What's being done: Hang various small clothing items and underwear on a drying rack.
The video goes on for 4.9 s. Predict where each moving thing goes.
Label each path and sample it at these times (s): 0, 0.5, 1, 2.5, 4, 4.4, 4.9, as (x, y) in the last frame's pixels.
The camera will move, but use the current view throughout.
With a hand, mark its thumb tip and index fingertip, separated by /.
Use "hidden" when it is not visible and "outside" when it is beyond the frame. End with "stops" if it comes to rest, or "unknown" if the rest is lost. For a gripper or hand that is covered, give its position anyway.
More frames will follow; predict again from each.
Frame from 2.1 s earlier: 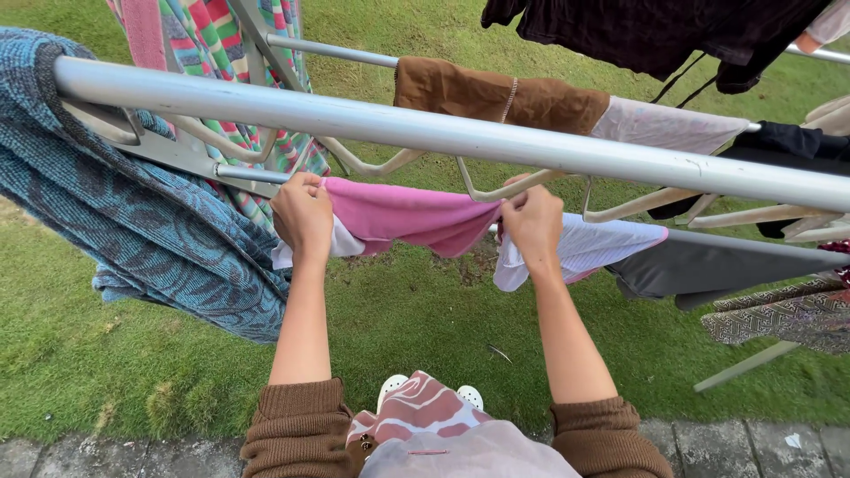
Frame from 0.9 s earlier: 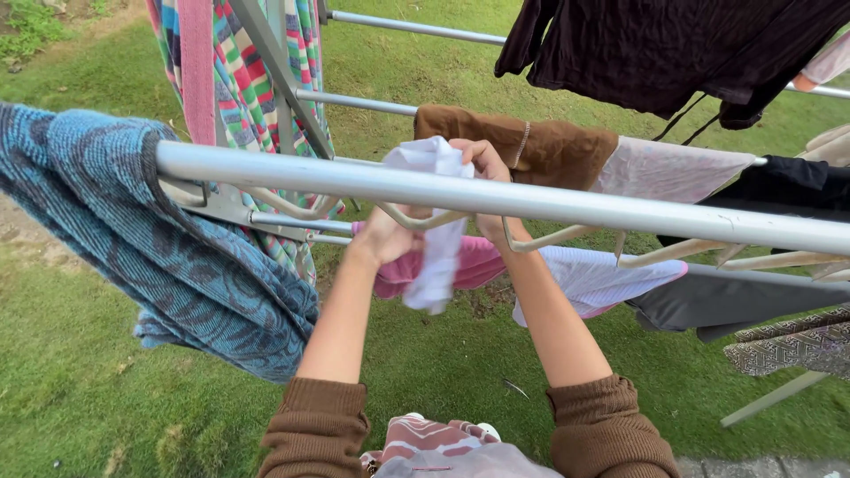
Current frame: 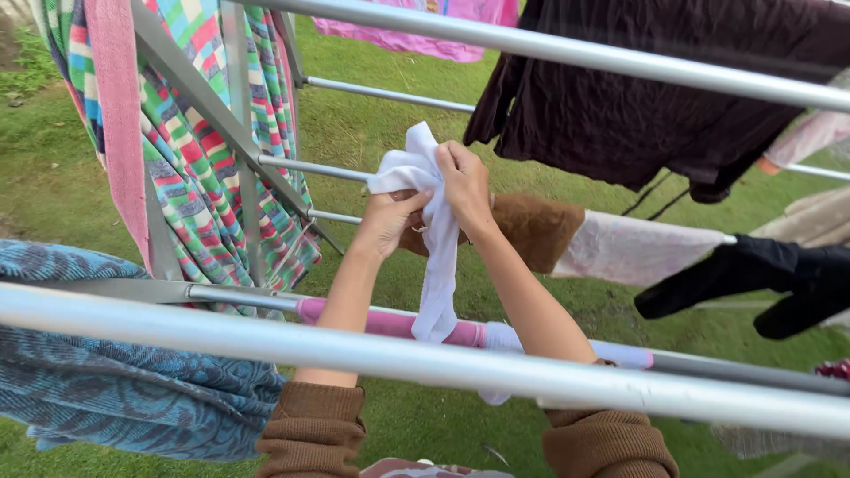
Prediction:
white underwear: (429, 199) (391, 181) (361, 186) (360, 191) hidden hidden hidden
left hand: (432, 193)/(428, 179) (333, 166)/(341, 164) (304, 152)/(302, 143) (309, 167)/(310, 165) outside outside outside
right hand: (440, 147)/(439, 162) (452, 137)/(445, 148) (437, 141)/(428, 150) (390, 187)/(400, 177) outside outside outside

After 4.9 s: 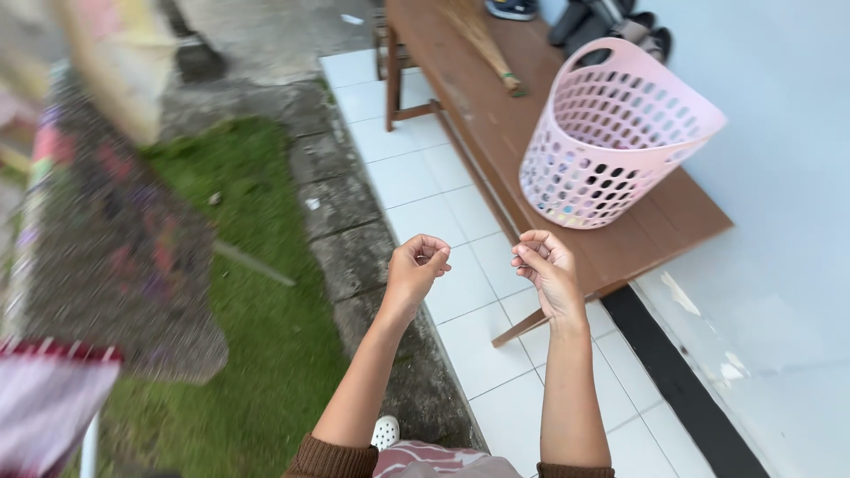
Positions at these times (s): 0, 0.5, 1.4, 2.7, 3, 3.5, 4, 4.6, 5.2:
light blue underwear: hidden hidden (540, 190) (553, 145) (557, 125) (556, 109) (485, 106) (342, 165) (285, 231)
left hand: (447, 251)/(447, 252) (484, 194)/(486, 196) (560, 101)/(556, 93) (554, 98)/(539, 95) (572, 132)/(541, 111) (554, 123)/(559, 98) (487, 124)/(490, 92) (349, 182)/(335, 155) (295, 230)/(270, 216)
right hand: (519, 246)/(522, 238) (573, 197)/(577, 189) (543, 184)/(539, 172) (557, 141)/(564, 140) (561, 124)/(563, 130) (596, 76)/(585, 93) (519, 80)/(516, 87) (390, 111)/(391, 117) (338, 213)/(341, 210)

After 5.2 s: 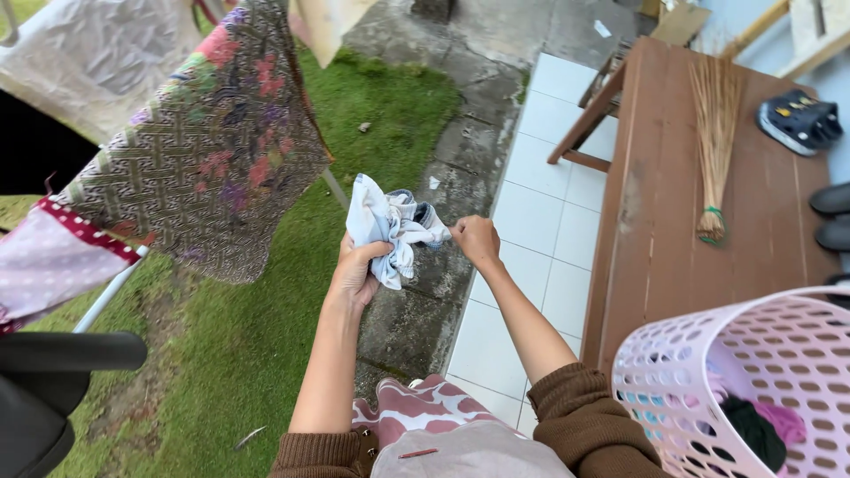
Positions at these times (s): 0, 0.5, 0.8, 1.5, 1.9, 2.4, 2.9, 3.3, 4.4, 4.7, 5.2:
light blue underwear: (388, 226) (373, 237) (358, 244) (295, 278) (266, 273) (197, 335) (205, 356) (198, 334) outside outside hidden
left hand: (391, 247)/(381, 212) (353, 235)/(373, 219) (300, 231)/(347, 227) (321, 300)/(323, 273) (226, 326)/(215, 314) (94, 358)/(72, 353) (117, 321)/(95, 339) (171, 352)/(102, 321) outside outside unknown
right hand: (449, 234)/(453, 233) (421, 270)/(403, 202) (386, 232)/(378, 222) (289, 243)/(276, 224) (330, 209)/(304, 209) (257, 294)/(240, 281) (237, 346)/(219, 347) (242, 329)/(234, 321) outside outside unknown

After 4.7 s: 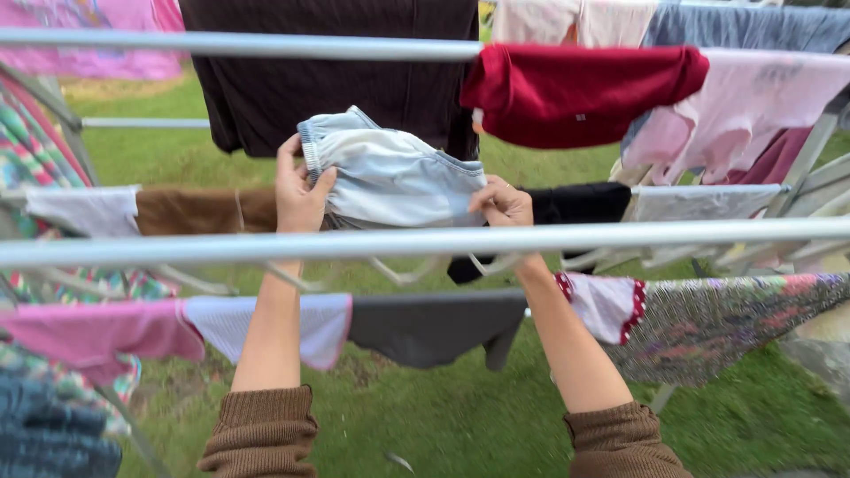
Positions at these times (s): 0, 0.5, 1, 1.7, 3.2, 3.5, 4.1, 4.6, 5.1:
light blue underwear: (392, 175) (360, 63) (381, 102) (370, 89) hidden hidden hidden hidden hidden
left hand: (339, 171)/(314, 134) (291, 30)/outside (326, 43)/(302, 36) (320, 78)/(300, 41) outside outside unknown
right hand: (477, 202)/(473, 207) (453, 61)/(445, 10) (457, 54)/(458, 50) (425, 86)/(448, 43) outside outside unknown

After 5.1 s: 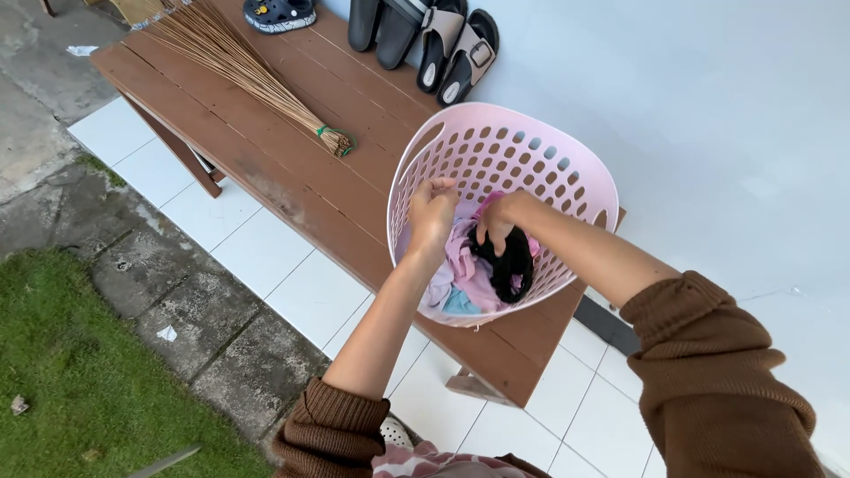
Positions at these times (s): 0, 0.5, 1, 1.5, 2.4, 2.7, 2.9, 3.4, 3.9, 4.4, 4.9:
dark green underwear: (509, 263) (499, 272) (475, 245) (478, 220) (387, 265) (301, 330) (231, 336) (237, 396) (235, 385) (233, 413) (242, 403)
left hand: (451, 196)/(451, 184) (455, 211)/(457, 201) (446, 214)/(436, 202) (482, 236)/(477, 209) (367, 259)/(341, 217) (276, 309)/(259, 263) (188, 339)/(181, 311) (168, 438)/(162, 400) (152, 449)/(161, 431) outside/(151, 466) (227, 453)/(145, 412)
right hand: (499, 256)/(480, 243) (490, 287)/(487, 267) (472, 210)/(465, 206) (478, 158)/(470, 152) (365, 238)/(371, 220) (301, 279)/(263, 282) (274, 298)/(238, 296) (289, 330)/(289, 344) (286, 337)/(276, 343) (275, 347)/(285, 320) (191, 401)/(165, 401)

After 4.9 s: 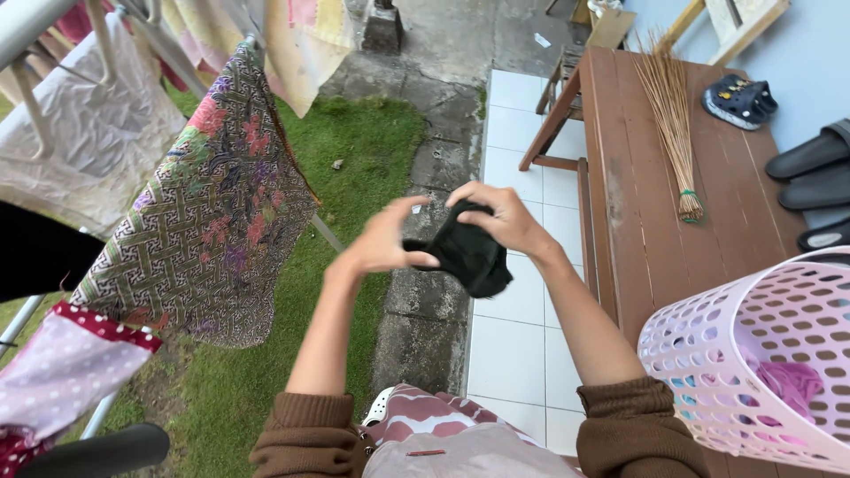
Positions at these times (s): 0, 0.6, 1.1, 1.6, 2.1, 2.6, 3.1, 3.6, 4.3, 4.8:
dark green underwear: (467, 252) (419, 241) (378, 221) (324, 15) outside outside outside outside outside hidden
left hand: (435, 265)/(427, 199) (421, 199)/(431, 195) (344, 181)/(347, 161) (287, 11)/outside outside outside outside outside (467, 55)/(467, 43) (705, 213)/(712, 207)
right hand: (457, 219)/(451, 203) (451, 214)/(421, 217) (433, 213)/(419, 195) (408, 0)/outside outside outside outside outside (513, 72)/(510, 59) (740, 249)/(745, 234)

